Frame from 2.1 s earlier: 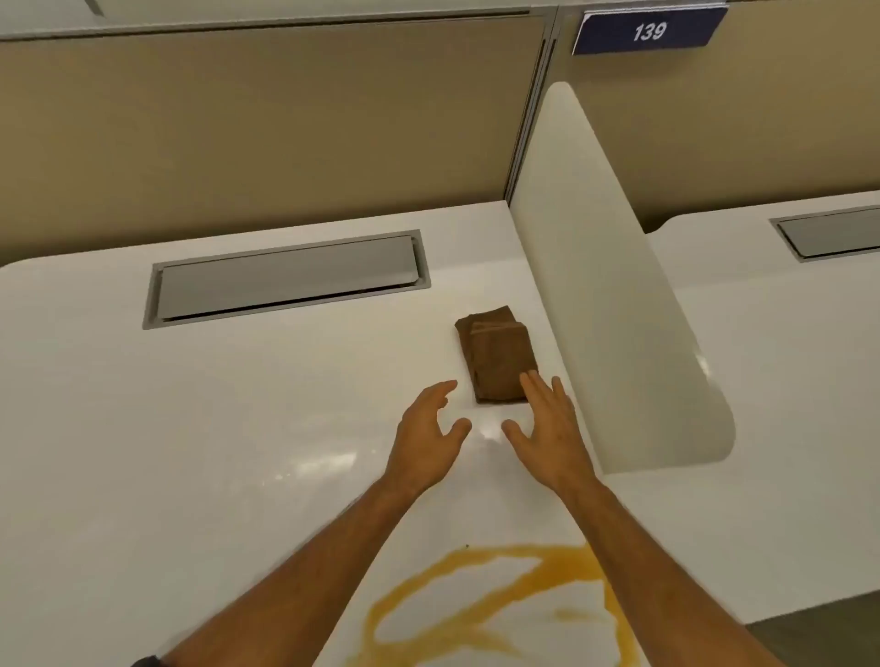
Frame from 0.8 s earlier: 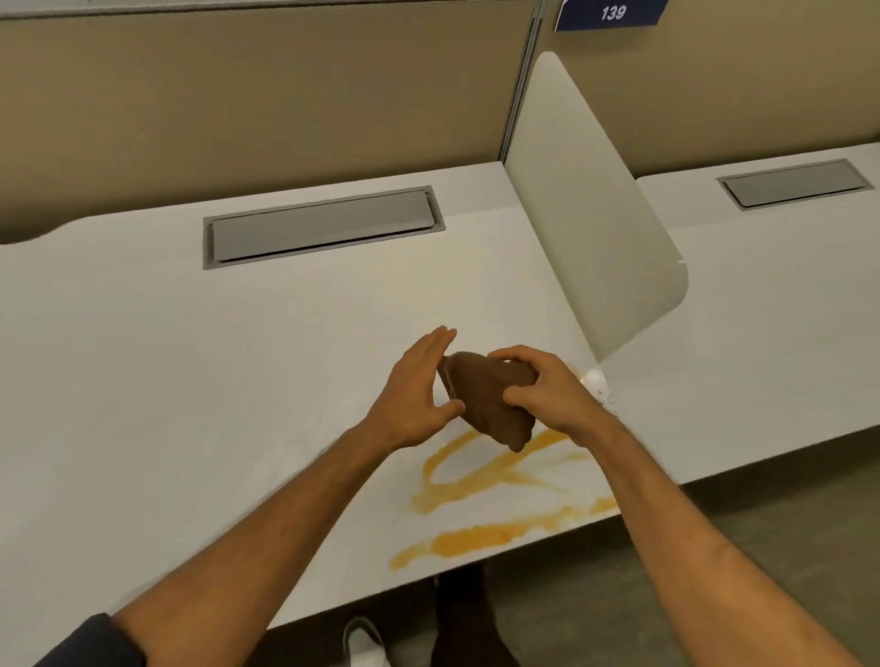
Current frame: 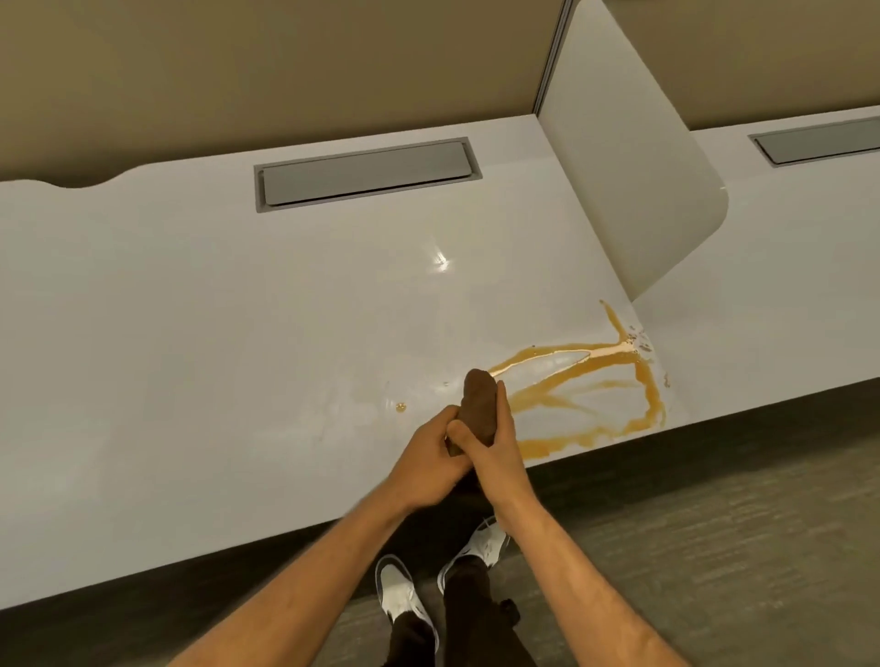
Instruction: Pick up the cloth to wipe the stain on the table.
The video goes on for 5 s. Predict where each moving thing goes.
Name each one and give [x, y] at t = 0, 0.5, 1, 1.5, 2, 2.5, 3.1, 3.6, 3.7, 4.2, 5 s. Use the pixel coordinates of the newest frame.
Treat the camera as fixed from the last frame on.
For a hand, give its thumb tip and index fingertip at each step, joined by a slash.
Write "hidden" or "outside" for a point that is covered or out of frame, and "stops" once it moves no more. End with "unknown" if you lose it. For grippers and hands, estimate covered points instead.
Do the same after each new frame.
brown cloth: [476, 408] [470, 388] [440, 375] [400, 407] [429, 465] [477, 426] [400, 452] [501, 373] [481, 361] [393, 388] [493, 349]
left hand: [489, 445]/[487, 419] [366, 426]/[346, 390] [360, 432]/[344, 391] [348, 431]/[343, 392] stops
right hand: [449, 426]/[488, 383] [459, 387]/[486, 346] [414, 385]/[428, 348] [392, 427]/[376, 395] [444, 480]/[435, 433] [450, 432]/[482, 400] [404, 463]/[402, 420] [483, 369]/[514, 342] [466, 359]/[493, 331] [391, 419]/[378, 377] [492, 356]/[505, 322]

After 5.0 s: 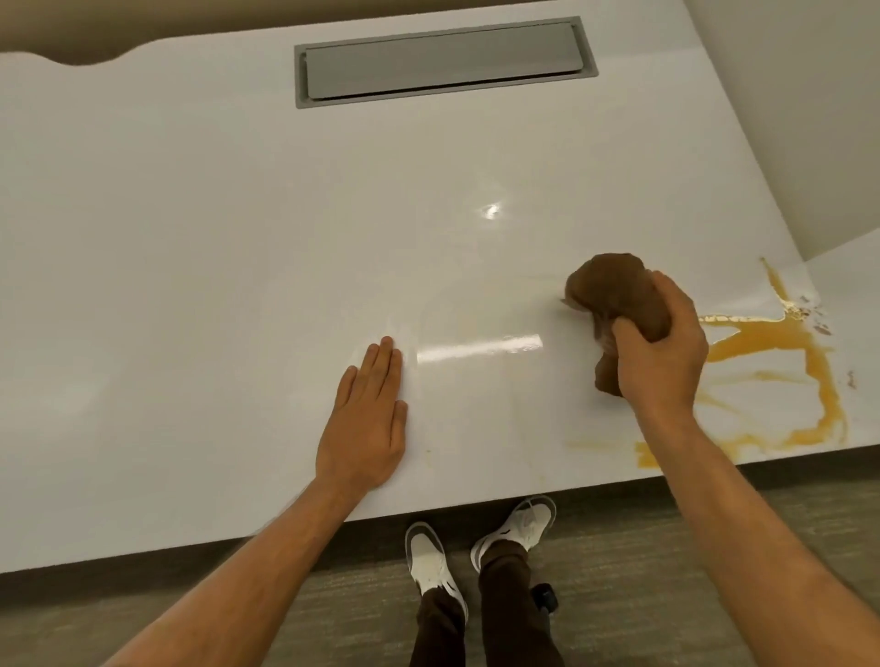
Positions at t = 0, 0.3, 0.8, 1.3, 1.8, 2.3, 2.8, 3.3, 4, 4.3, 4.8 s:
brown cloth: [619, 311] [544, 274] [439, 373] [606, 447] [651, 425] [517, 491] [700, 376] [648, 313] [571, 456] [762, 305] [693, 293]
left hand: [396, 400]/[390, 352] [395, 400]/[389, 350] [404, 395]/[366, 339] [441, 422]/[412, 355] [501, 379]/[486, 321] [482, 366]/[480, 324] [499, 373]/[492, 320] [501, 374]/[491, 318] [497, 368]/[491, 320] stops
right hand: [614, 321]/[638, 274] [509, 277]/[550, 229] [427, 422]/[410, 370] [596, 468]/[613, 418] [630, 428]/[659, 398] [515, 516]/[509, 458] [683, 370]/[729, 343] [619, 328]/[644, 273] [590, 470]/[596, 414] [759, 324]/[790, 280] [652, 285]/[708, 254]

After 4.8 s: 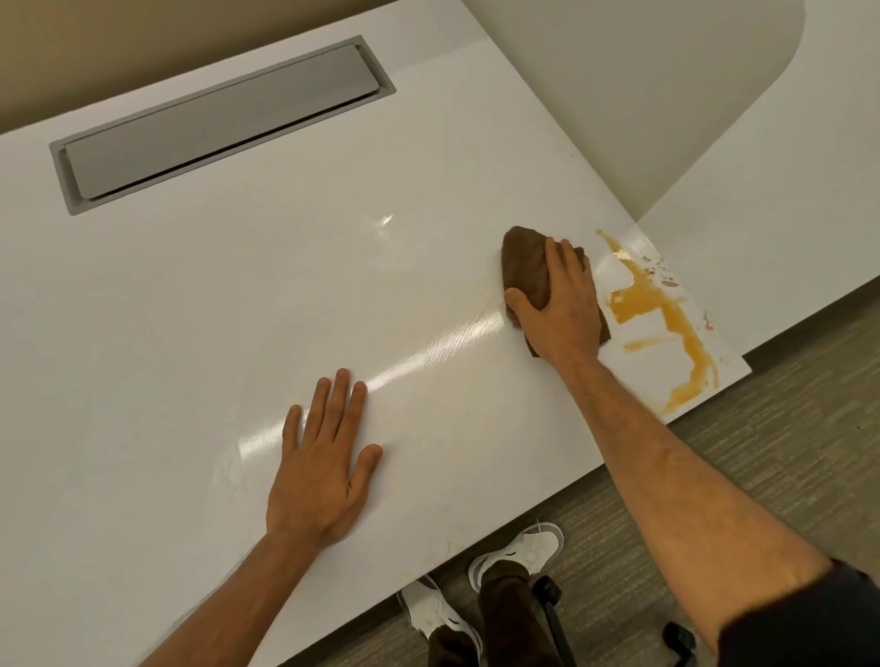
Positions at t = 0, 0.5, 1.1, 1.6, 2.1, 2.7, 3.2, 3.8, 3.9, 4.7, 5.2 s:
brown cloth: [547, 287] [424, 377] [469, 512] [534, 267] [423, 354] [455, 535] [684, 436] [580, 433] [538, 466] [563, 481] [645, 367]
left hand: [373, 439]/[356, 385] [358, 437]/[350, 383] [356, 442]/[348, 386] [352, 442]/[348, 386] [352, 440]/[347, 385] [354, 442]/[346, 386] [422, 431]/[402, 368] [471, 365]/[458, 319] [464, 367]/[455, 321] [471, 372]/[457, 319] [466, 375]/[458, 322]
right hand: [507, 292]/[549, 245] [417, 411]/[397, 356] [481, 523]/[452, 470] [507, 261]/[530, 224] [423, 388]/[398, 336] [469, 557]/[441, 504] [683, 439]/[704, 393] [547, 450]/[575, 407] [515, 479]/[533, 435] [563, 502]/[548, 461] [616, 373]/[658, 337]

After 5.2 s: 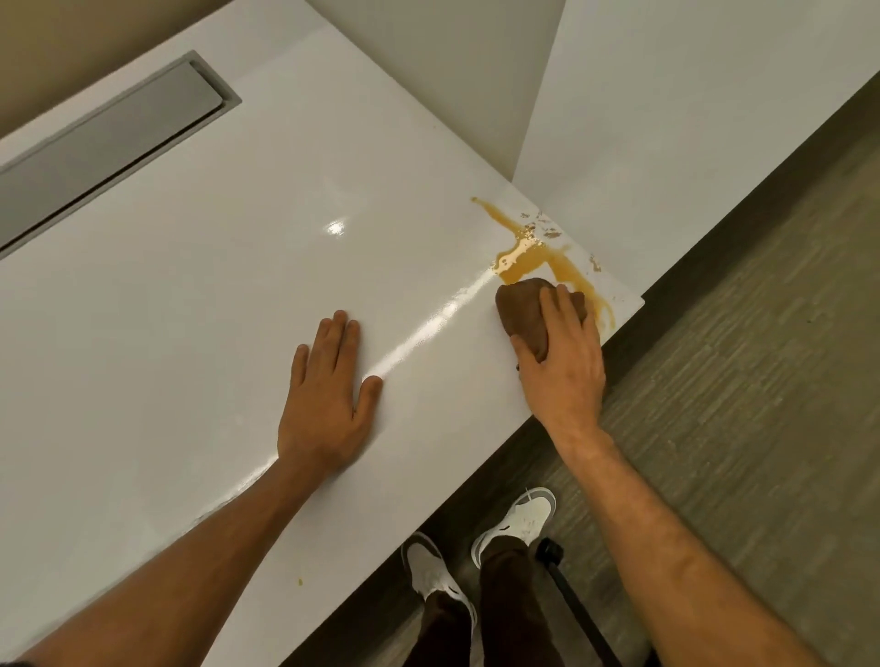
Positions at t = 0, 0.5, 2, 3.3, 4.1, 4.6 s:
brown cloth: [539, 323] [472, 382] [510, 265] [496, 231] [459, 322] [502, 460]
right hand: [513, 336]/[545, 290] [466, 398]/[459, 351] [498, 273]/[506, 220] [478, 267]/[481, 202] [433, 351]/[418, 311] [498, 453]/[485, 419]

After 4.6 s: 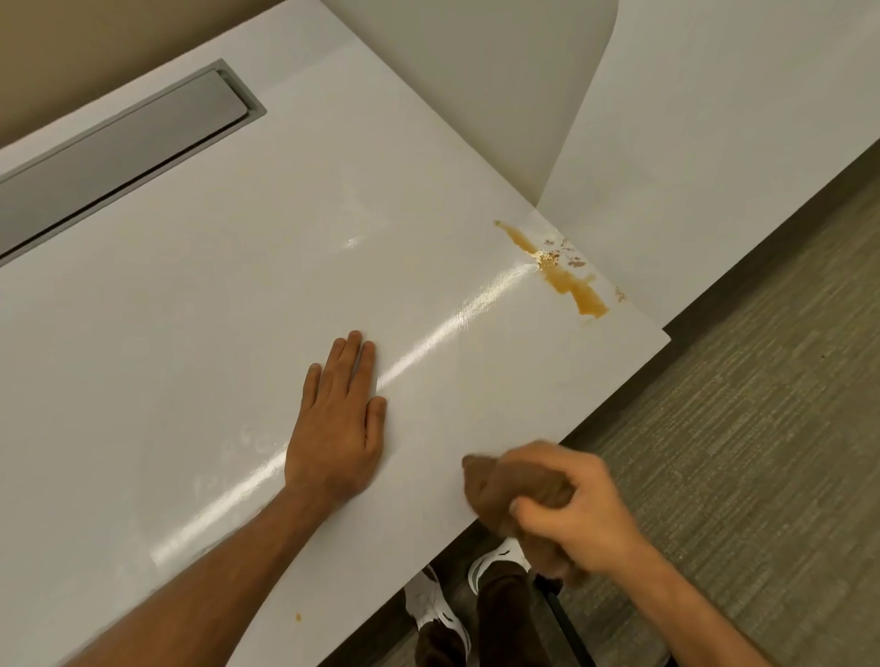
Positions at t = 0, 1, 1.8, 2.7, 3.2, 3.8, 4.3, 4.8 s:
brown cloth: [521, 505] [594, 319] [604, 294] [545, 340] [495, 422] [568, 235] [533, 250] [466, 397]
right hand: [517, 495]/[504, 459] [557, 320]/[575, 285] [580, 268]/[596, 238] [508, 358]/[504, 315] [483, 419]/[461, 386] [554, 216]/[552, 183] [502, 254]/[504, 207] [443, 439]/[416, 424]

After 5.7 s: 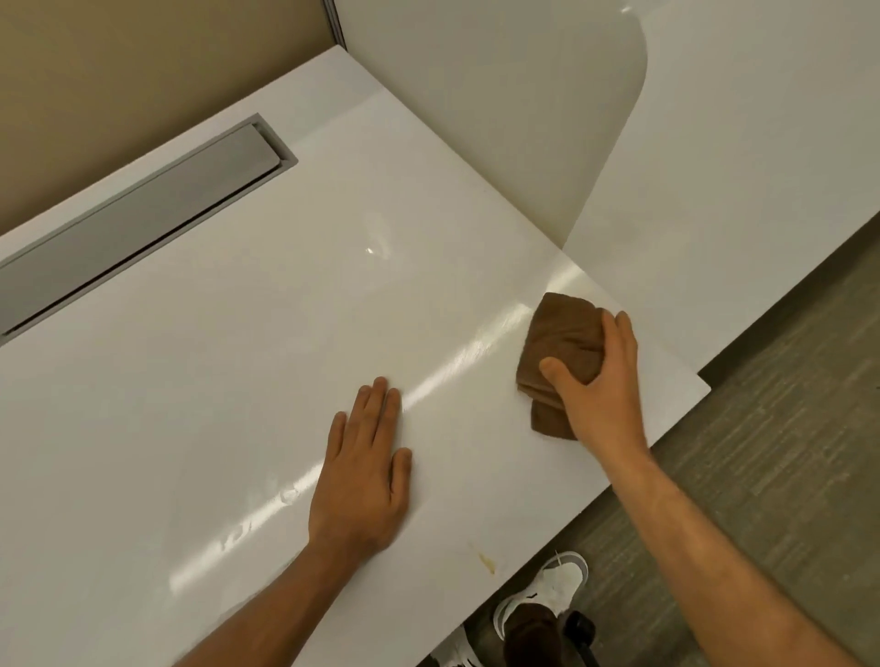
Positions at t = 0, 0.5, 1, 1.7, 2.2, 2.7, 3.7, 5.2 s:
brown cloth: [564, 360] [444, 273] [447, 388] [459, 532] [474, 584] [566, 417] [503, 591] [607, 385]
left hand: [397, 448]/[389, 391] [399, 446]/[389, 390] [393, 447]/[374, 390] [396, 451]/[377, 392] [409, 453]/[379, 391] [392, 446]/[380, 390] [372, 432]/[383, 394] [452, 409]/[430, 361]
right hand: [547, 357]/[599, 309] [401, 289]/[432, 232] [441, 412]/[422, 350] [429, 571]/[441, 489] [466, 625]/[442, 547] [525, 439]/[543, 374] [523, 606]/[483, 560] [603, 401]/[623, 353]

